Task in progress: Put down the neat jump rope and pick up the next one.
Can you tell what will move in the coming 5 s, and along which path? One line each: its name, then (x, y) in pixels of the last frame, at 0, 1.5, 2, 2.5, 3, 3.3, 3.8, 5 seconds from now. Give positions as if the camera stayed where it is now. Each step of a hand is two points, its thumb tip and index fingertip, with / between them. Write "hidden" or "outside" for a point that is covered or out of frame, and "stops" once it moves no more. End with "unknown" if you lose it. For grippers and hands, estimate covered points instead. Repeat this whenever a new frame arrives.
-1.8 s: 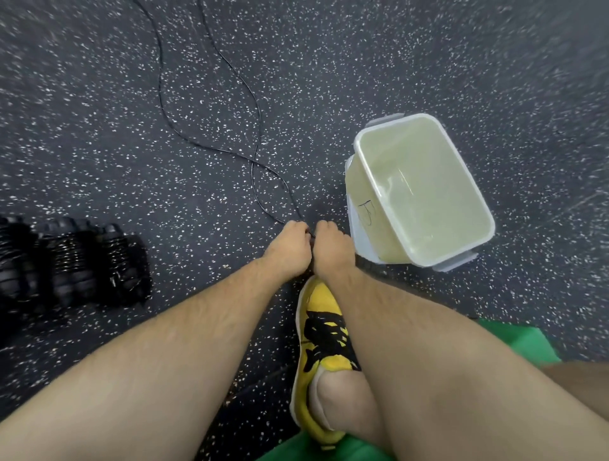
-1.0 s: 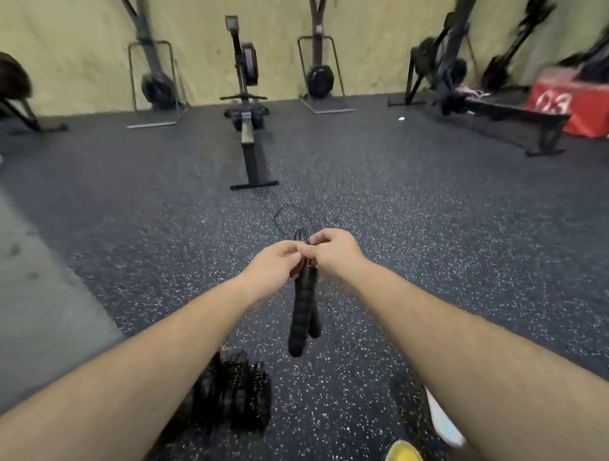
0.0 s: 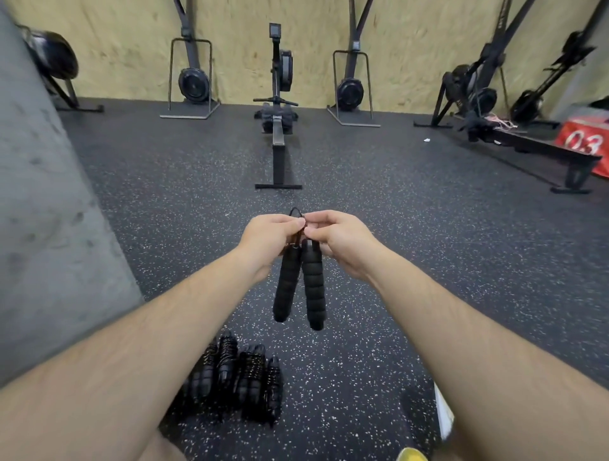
black jump rope with foam handles: (301, 278) (312, 264) (333, 252) (322, 233) (321, 230) (306, 205) (289, 215) (303, 210)
left hand: (303, 223)/(309, 226) (303, 208)/(305, 208) (294, 248)/(308, 208) (306, 242)/(297, 219) (307, 243)/(304, 222) (303, 217)/(291, 201) (290, 231)/(280, 206) (317, 223)/(297, 185)
right hand: (306, 234)/(302, 222) (289, 271)/(317, 232) (329, 267)/(334, 237) (333, 252)/(338, 219) (337, 238)/(329, 215) (327, 230)/(353, 190) (270, 251)/(272, 258) (330, 184)/(331, 201)

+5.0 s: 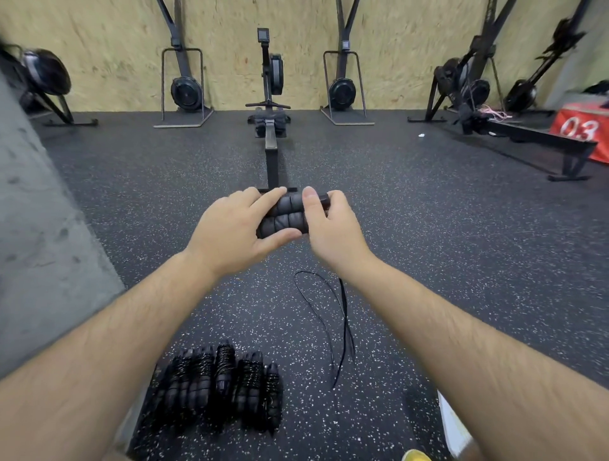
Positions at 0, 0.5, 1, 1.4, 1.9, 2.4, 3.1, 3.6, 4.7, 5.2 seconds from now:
black jump rope with foam handles: (284, 215) (283, 224) (276, 229) (288, 230) (269, 206) (262, 212) (297, 253) (283, 215) (307, 254) (322, 237)
left hand: (297, 228)/(278, 189) (291, 241)/(275, 199) (289, 246)/(262, 221) (301, 250)/(285, 218) (285, 220)/(258, 198) (273, 229)/(249, 209) (311, 274)/(297, 240) (303, 235)/(277, 210) (316, 279)/(304, 236) (329, 264)/(323, 212)
right hand: (309, 188)/(312, 204) (301, 223)/(327, 223) (312, 222)/(307, 225) (328, 198)/(317, 201) (286, 229)/(283, 249) (306, 220)/(316, 232) (329, 213)/(327, 220) (302, 243)/(294, 256) (322, 224)/(325, 224) (345, 241)/(337, 245)

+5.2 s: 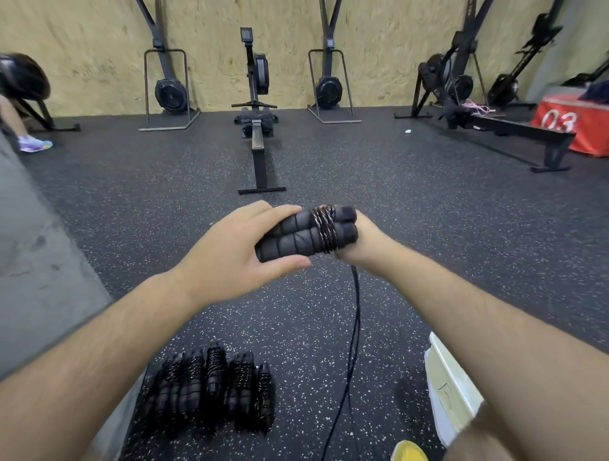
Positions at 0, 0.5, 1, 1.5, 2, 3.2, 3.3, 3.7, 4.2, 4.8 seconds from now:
black jump rope with foam handles: (300, 234) (258, 216) (269, 238) (304, 257) (282, 218) (288, 263) (296, 266) (309, 267) (273, 215) (268, 215)
left hand: (305, 260)/(299, 209) (264, 238)/(254, 197) (269, 260)/(268, 220) (302, 285)/(307, 234) (288, 247)/(275, 196) (287, 287)/(294, 241) (295, 294)/(301, 244) (308, 302)/(314, 234) (274, 244)/(267, 193) (271, 245)/(256, 190)
right hand: (325, 238)/(316, 241) (276, 241)/(271, 261) (297, 213)/(305, 221) (313, 222)/(314, 228) (287, 239)/(279, 257) (296, 224)/(307, 222) (299, 228)/(309, 227) (313, 247)/(311, 257) (276, 245)/(266, 263) (285, 246)/(298, 265)

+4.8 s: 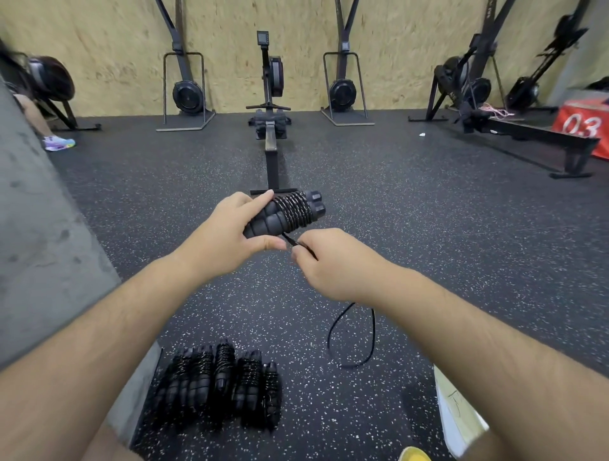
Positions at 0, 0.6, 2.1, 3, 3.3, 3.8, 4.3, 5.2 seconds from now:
black jump rope with foam handles: (281, 215) (304, 256) (286, 247) (305, 222) (288, 213) (286, 195) (269, 192) (274, 188)
left hand: (283, 244)/(270, 190) (305, 281)/(308, 235) (281, 265)/(290, 226) (297, 243)/(286, 192) (283, 234)/(266, 188) (280, 220)/(303, 206) (252, 188)/(268, 161) (257, 183)/(274, 154)
right hand: (297, 246)/(309, 265) (309, 215)/(311, 217) (295, 232)/(303, 238) (293, 253)/(291, 269) (289, 253)/(293, 266) (274, 225)/(277, 202) (303, 197)/(313, 157) (316, 219)/(329, 232)

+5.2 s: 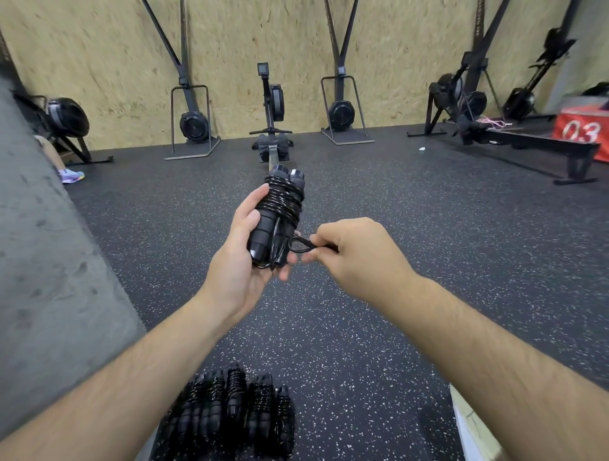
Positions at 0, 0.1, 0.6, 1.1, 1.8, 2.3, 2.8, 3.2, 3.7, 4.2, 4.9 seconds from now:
black jump rope with foam handles: (277, 218) (278, 219) (282, 220) (284, 226) (276, 223) (268, 227) (264, 227) (261, 230) (263, 248) (260, 288) (263, 397)
left hand: (261, 214)/(276, 187) (262, 215)/(277, 189) (263, 214)/(278, 187) (262, 214)/(276, 188) (258, 204)/(268, 183) (264, 204)/(261, 187) (262, 214)/(254, 190) (258, 216)/(252, 195) (272, 268)/(257, 217) (248, 296)/(249, 270) (247, 404)/(254, 382)
right hand: (318, 244)/(331, 257) (317, 246)/(328, 257) (293, 256)/(304, 265) (293, 240)/(301, 250) (277, 236)/(269, 230) (276, 229)/(274, 223) (268, 234)/(265, 227) (267, 234)/(263, 229) (248, 239)/(268, 226) (256, 297)/(262, 273) (259, 399)/(266, 384)

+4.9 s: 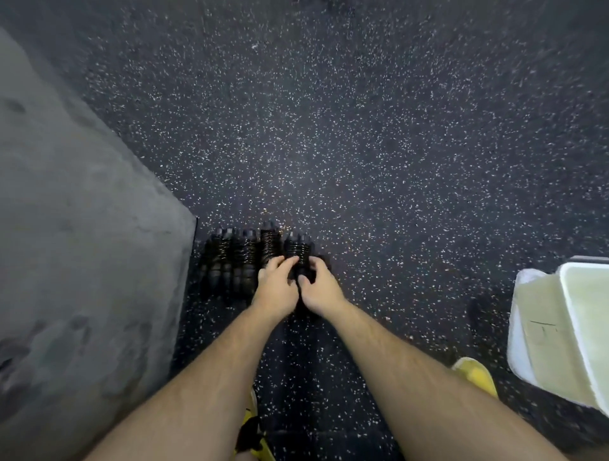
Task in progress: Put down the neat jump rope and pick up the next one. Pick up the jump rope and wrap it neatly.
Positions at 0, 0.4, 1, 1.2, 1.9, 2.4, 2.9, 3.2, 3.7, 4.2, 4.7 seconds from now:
black jump rope with foam handles: (298, 259) (289, 260) (283, 261) (283, 261) (283, 261) (283, 261) (283, 261) (283, 261) (293, 253) (331, 254) (395, 274)
white plastic bin: (569, 333) (569, 333) (569, 333) (569, 333) (600, 334) (449, 293) (387, 320) stops
left hand: (287, 281)/(295, 257) (302, 268)/(303, 259) (477, 272)/(473, 282) (595, 314)/(578, 316) (554, 351)/(555, 331) (405, 323)/(410, 280) (350, 348)/(344, 321) (332, 311)/(318, 292) (300, 280)/(281, 248) (331, 294)/(321, 243) (391, 312)/(390, 276)
right hand: (301, 276)/(308, 259) (314, 267)/(311, 262) (494, 274)/(482, 284) (606, 312)/(587, 317) outside (507, 359)/(505, 314) (437, 363)/(437, 321) (359, 316)/(355, 290) (302, 287)/(305, 263) (329, 260)/(331, 262) (429, 297)/(465, 269)

